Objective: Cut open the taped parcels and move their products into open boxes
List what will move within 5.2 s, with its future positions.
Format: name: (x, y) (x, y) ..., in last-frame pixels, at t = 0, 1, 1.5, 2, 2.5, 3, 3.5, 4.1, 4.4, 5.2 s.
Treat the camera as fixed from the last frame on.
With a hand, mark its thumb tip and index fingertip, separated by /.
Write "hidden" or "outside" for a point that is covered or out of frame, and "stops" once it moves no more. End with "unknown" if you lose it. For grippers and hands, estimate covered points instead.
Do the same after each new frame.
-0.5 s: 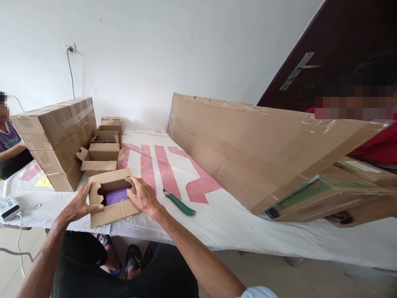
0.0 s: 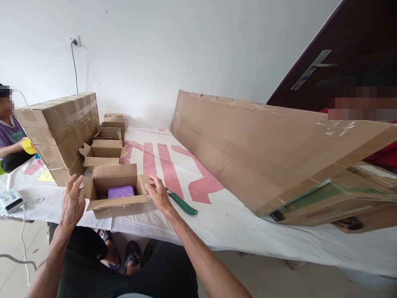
small cardboard parcel box: (117, 194) (118, 197) (120, 201) (120, 201) (122, 200) (122, 200) (121, 199) (123, 201) stops
purple soft packet: (121, 193) (121, 193) (117, 199) (116, 199) (116, 198) (115, 197) (120, 191) (123, 182) (122, 181) (116, 175)
left hand: (85, 187)/(86, 177) (104, 213)/(96, 191) (106, 219)/(99, 212) (108, 218)/(101, 212) (109, 216)/(102, 211) (109, 216)/(102, 212) (106, 213)/(100, 211) (105, 204)/(101, 197) (98, 186)/(95, 173) (110, 177)/(105, 164)
right hand: (146, 184)/(147, 176) (140, 185)/(135, 184) (126, 200)/(126, 195) (125, 196)/(127, 192) (122, 197)/(127, 193) (117, 198)/(126, 191) (123, 188)/(131, 179) (135, 176)/(139, 170) (135, 175)/(137, 168) (120, 187)/(119, 173)

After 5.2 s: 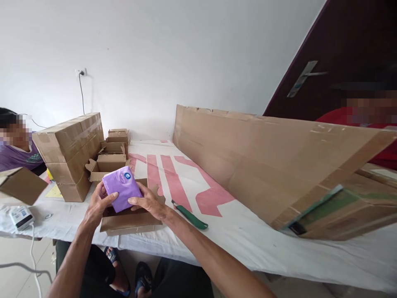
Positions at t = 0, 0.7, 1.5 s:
purple soft packet: (122, 189) (127, 196) (126, 189)
left hand: (117, 190)/(112, 178) (121, 198)/(121, 192) (121, 192)/(122, 188)
right hand: (127, 200)/(126, 186) (135, 188)/(137, 180) (133, 187)/(132, 182)

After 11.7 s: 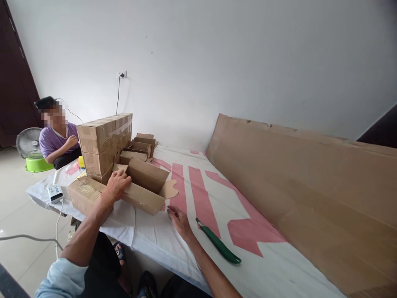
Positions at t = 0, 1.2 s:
small cardboard parcel box: (144, 184) (130, 186)
left hand: (122, 190)/(129, 187) (106, 198)/(105, 178)

